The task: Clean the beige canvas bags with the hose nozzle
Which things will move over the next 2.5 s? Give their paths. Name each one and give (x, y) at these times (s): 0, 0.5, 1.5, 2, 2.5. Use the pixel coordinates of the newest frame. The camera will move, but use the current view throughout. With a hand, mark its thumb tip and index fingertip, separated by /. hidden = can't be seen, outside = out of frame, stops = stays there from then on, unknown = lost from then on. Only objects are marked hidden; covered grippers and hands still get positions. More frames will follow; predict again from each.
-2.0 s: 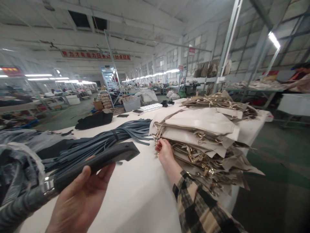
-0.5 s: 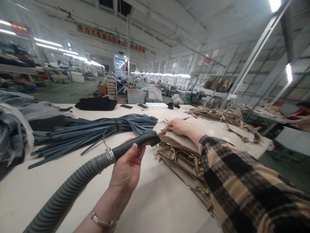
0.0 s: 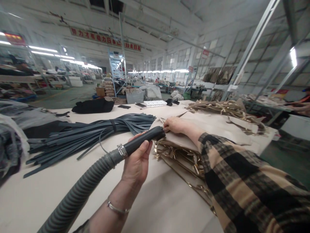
black hose nozzle with gray hose: (143, 139) (153, 140) (144, 143) (34, 187) hidden
beige canvas bag with gold hardware: (196, 129) (200, 130) (202, 131) (198, 130) hidden
left hand: (147, 141)/(140, 136) (157, 141)/(149, 135) (146, 145)/(139, 138) (35, 190)/(39, 173) unknown

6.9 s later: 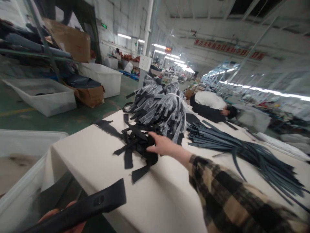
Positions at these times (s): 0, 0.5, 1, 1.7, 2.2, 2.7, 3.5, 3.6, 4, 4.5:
black hose nozzle with gray hose: hidden hidden hidden (207, 183) (204, 184) (231, 195) (238, 193) (239, 191) (206, 229) outside
beige canvas bag with gold hardware: hidden (270, 219) outside outside outside outside outside outside outside outside
bunch of black fabric strips: (137, 144) (131, 134) stops
right hand: (146, 148)/(147, 133) (149, 154)/(145, 139) (224, 213)/(215, 193) (213, 209)/(210, 197) (212, 204)/(211, 201) outside/(221, 220) outside/(218, 213) (223, 227)/(216, 206) (218, 214)/(209, 197) (216, 225)/(204, 208)

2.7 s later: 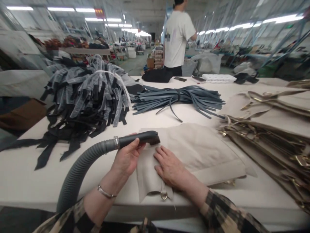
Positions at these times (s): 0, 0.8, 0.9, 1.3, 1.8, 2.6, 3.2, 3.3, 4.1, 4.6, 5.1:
black hose nozzle with gray hose: (138, 138) (152, 133) (150, 132) (92, 175) (110, 181) (67, 198) (76, 202) (77, 203) (139, 191) (124, 200) (137, 182)
beige canvas bag with gold hardware: (191, 157) (192, 159) (190, 155) (186, 155) (178, 155) (175, 158) (166, 160) (163, 162) (181, 153) (189, 153) (189, 153)
left hand: (138, 138)/(134, 134) (152, 130)/(147, 130) (150, 129)/(145, 128) (80, 180)/(87, 169) (96, 189)/(102, 177) (43, 213)/(57, 196) (55, 217)/(71, 197) (57, 217)/(73, 197) (137, 196)/(139, 180) (116, 207)/(123, 187) (130, 184)/(132, 175)
right hand: (156, 167)/(155, 157) (156, 164)/(154, 153) (156, 160)/(154, 149) (152, 154)/(148, 146) (149, 162)/(143, 156) (148, 163)/(143, 165) (144, 178)/(146, 182) (145, 176)/(147, 181) (167, 167)/(160, 162) (167, 162)/(162, 162) (167, 162)/(163, 162)

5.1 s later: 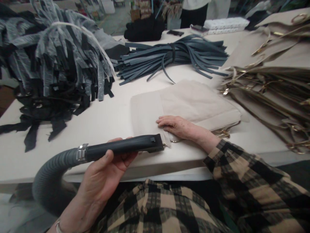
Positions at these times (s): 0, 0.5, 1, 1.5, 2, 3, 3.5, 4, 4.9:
black hose nozzle with gray hose: (126, 146) (137, 158) (111, 147) (112, 143) (112, 145) (113, 145) (113, 145) (113, 146) (109, 146)
beige canvas bag with gold hardware: (184, 111) (182, 112) (184, 112) (181, 112) (174, 113) stops
left hand: (115, 148)/(121, 141) (139, 164)/(139, 147) (91, 155)/(102, 143) (102, 146)/(109, 138) (105, 146)/(110, 139) (105, 147)/(110, 140) (105, 147)/(110, 140) (104, 147)/(110, 140) (97, 150)/(104, 140)
right hand: (162, 128)/(157, 129) (162, 128)/(158, 129) (162, 128)/(158, 129) (162, 128)/(158, 129) (165, 138)/(161, 142) (165, 136)/(160, 137) (165, 137)/(160, 137) (166, 137)/(160, 136) (168, 134)/(168, 135)

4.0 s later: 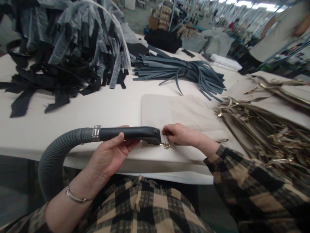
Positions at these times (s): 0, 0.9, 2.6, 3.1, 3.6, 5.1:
black hose nozzle with gray hose: (130, 134) (132, 132) (87, 151) (70, 155) (68, 153) (130, 126)
left hand: (125, 132)/(126, 128) (126, 133)/(126, 126) (53, 160)/(75, 146) (22, 168)/(53, 150) (13, 166)/(47, 146) (119, 128)/(122, 121)
right hand: (170, 138)/(164, 137) (173, 136)/(173, 137) unknown

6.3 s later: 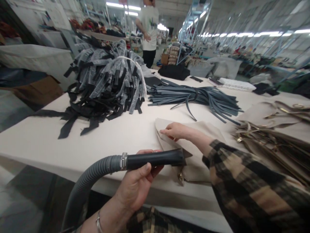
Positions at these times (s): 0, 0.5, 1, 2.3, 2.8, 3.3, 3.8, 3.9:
black hose nozzle with gray hose: (155, 159) (138, 145) (155, 127) (115, 141) (138, 124) (156, 119) (154, 110) (151, 117)
left hand: (150, 163)/(151, 153) (128, 149)/(133, 140) (153, 125)/(149, 122) (94, 140)/(100, 134) (134, 121)/(132, 120) (157, 115)/(152, 115) (143, 104)/(144, 107) (138, 110)/(141, 112)
right hand: (160, 133)/(166, 136) (169, 137)/(168, 136) (171, 143)/(167, 136) (173, 140)/(171, 133) (167, 140)/(163, 138) (166, 140)/(162, 138) (169, 138)/(163, 134) (175, 137)/(168, 135)

